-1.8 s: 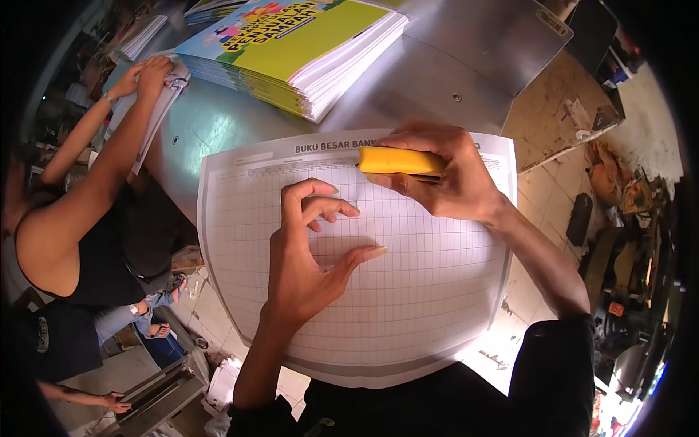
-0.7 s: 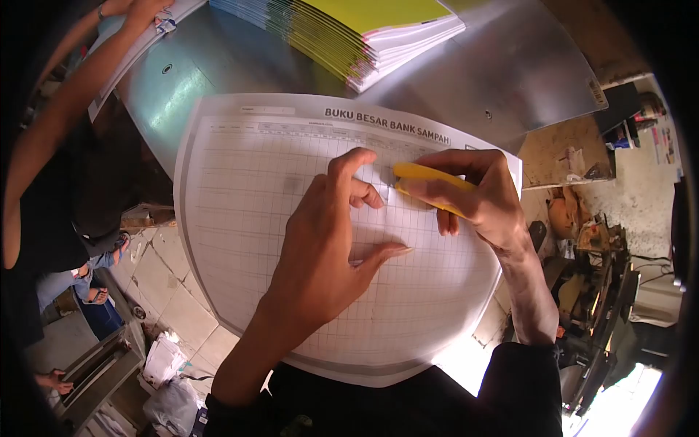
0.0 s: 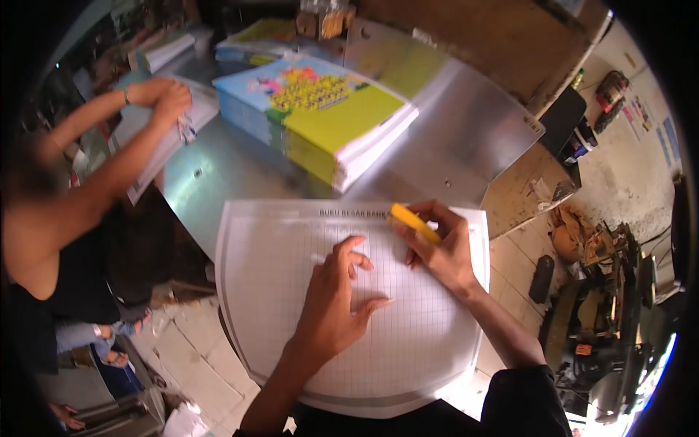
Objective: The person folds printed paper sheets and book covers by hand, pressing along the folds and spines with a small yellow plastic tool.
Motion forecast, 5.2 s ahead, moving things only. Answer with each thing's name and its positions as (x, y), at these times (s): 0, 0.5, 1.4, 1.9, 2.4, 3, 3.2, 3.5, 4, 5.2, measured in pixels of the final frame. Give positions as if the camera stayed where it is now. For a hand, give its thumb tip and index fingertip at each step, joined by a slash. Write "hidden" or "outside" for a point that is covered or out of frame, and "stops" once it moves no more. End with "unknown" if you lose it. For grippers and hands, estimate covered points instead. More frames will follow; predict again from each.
small yellow plastic stapler: (415, 223) (417, 226) (420, 227) (419, 225) (418, 226) (419, 225) (420, 225) (420, 225) (421, 226) (398, 341)
left hand: (389, 302)/(361, 237) (386, 290)/(362, 238) (354, 271)/(366, 253) (379, 275)/(373, 227) (374, 269)/(370, 223) (375, 274)/(366, 220) (376, 273)/(366, 227) (376, 271)/(363, 229) (376, 272)/(370, 233) (363, 364)/(330, 304)
right hand: (400, 225)/(405, 212) (403, 229)/(407, 218) (407, 229)/(409, 219) (401, 227)/(406, 215) (400, 225)/(407, 214) (404, 222)/(409, 213) (405, 221)/(410, 212) (404, 222)/(409, 212) (404, 222)/(409, 214) (393, 354)/(379, 330)

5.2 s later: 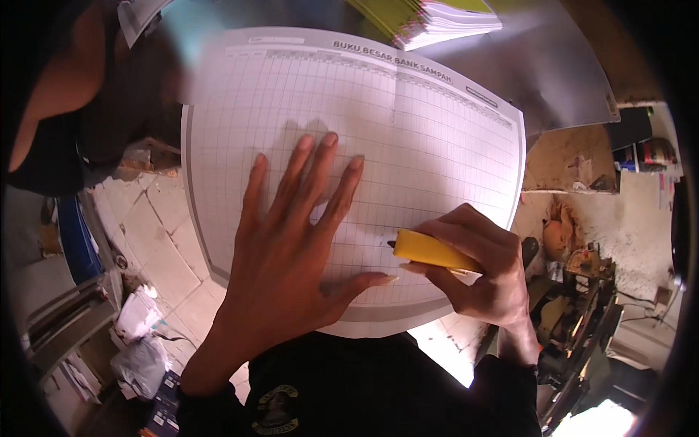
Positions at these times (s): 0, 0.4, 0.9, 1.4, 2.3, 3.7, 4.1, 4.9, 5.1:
small yellow plastic stapler: (435, 251) (422, 248) (421, 245) (421, 243) (451, 141) (440, 148) (405, 236) (398, 245) (401, 246)
open booklet with white grid pages and blue-green cover: (369, 175) (369, 175) (369, 175) (369, 175) (369, 175) (351, 167) (362, 170) (349, 173) (347, 176)
left hand: (372, 271)/(356, 172) (375, 267)/(351, 165) (375, 271)/(353, 168) (374, 270)/(352, 166) (385, 246)/(403, 204) (276, 295)/(255, 266) (305, 304)/(274, 268) (356, 296)/(333, 269) (367, 304)/(344, 281)
right hand: (417, 268)/(417, 228) (424, 257)/(406, 221) (415, 264)/(405, 217) (405, 252)/(404, 214) (436, 137)/(423, 128) (412, 158)/(407, 127) (391, 249)/(383, 213) (393, 257)/(381, 225) (395, 253)/(378, 222)

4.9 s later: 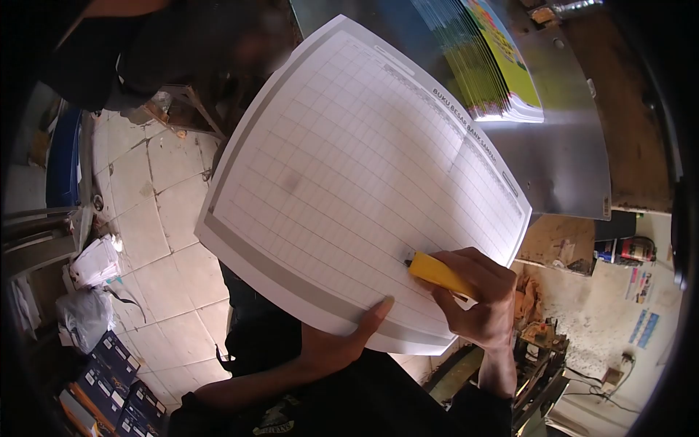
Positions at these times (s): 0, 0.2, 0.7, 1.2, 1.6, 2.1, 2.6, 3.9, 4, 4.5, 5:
small yellow plastic stapler: (440, 274) (442, 276) (422, 284) (440, 277) (442, 272) (428, 273) (439, 272) (469, 237) stops
left hand: (387, 310)/(365, 282) (387, 319)/(374, 294) (384, 319)/(385, 290) (388, 312)/(367, 290) (390, 313)/(372, 286) (389, 310)/(370, 282) (386, 306)/(366, 287) (368, 364)/(369, 340) (411, 297)/(415, 258) (406, 296)/(423, 257) (409, 276)/(426, 239)
right hand: (430, 283)/(433, 255) (431, 280)/(431, 252) (419, 288)/(418, 261) (430, 284)/(433, 256) (426, 282)/(430, 251) (424, 280)/(422, 250) (429, 280)/(428, 249) (453, 245)/(447, 226) (454, 246)/(447, 228) (456, 246)/(452, 229) (459, 245)/(456, 227)

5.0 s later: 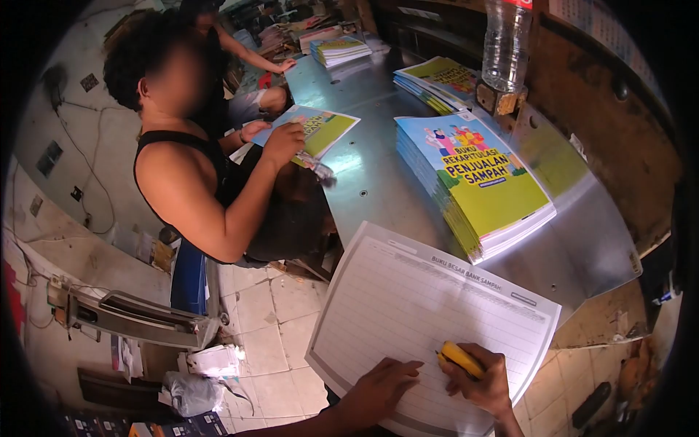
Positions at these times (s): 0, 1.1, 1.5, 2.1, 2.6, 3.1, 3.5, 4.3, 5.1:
small yellow plastic stapler: (461, 359) (444, 381) (437, 386) (434, 390) (431, 392) (425, 403) (563, 373) (560, 275) (591, 276)
open booklet with white grid pages and blue-green cover: (437, 333) (437, 333) (437, 333) (437, 333) (437, 333) (437, 333) (435, 344) (448, 351) (364, 296)
left hand: (413, 387)/(420, 364) (410, 388)/(432, 333) (408, 385)/(428, 335) (411, 386)/(428, 335) (404, 397)/(429, 336) (385, 405)/(433, 338) outside/(421, 382) (363, 423)/(416, 406) (284, 345)/(305, 331)
right hand: (444, 366)/(450, 354) (436, 388)/(434, 365) (432, 389)/(427, 369) (434, 393)/(424, 371) (437, 396)/(421, 376) (426, 407)/(415, 398) (542, 367)/(566, 351) (552, 283)/(562, 262) (592, 282)/(586, 268)

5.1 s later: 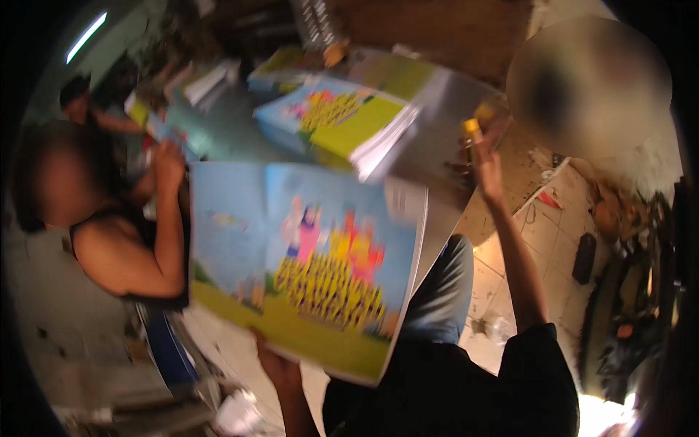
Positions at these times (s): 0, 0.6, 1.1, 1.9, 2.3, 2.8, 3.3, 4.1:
small yellow plastic stapler: (473, 135) (362, 291) (366, 294) (376, 270) (377, 233) (377, 233) (377, 222) (345, 236)
open booklet with white grid pages and blue-green cover: (295, 262) (353, 272) (351, 276) (354, 267) (351, 270) (363, 265) (346, 263) (325, 265)
left hand: (249, 330)/(261, 311) (340, 344)/(339, 330) (357, 353)/(354, 340) (352, 341)/(350, 329) (352, 344)/(352, 333) (316, 358)/(312, 341) (346, 293)/(335, 265) (365, 292)/(353, 264)
right hand: (475, 138)/(465, 134) (365, 305)/(347, 287) (370, 302)/(348, 291) (377, 278)/(356, 265) (358, 299)/(340, 282) (404, 320)/(390, 311) (377, 233)/(369, 215) (354, 244)/(334, 232)

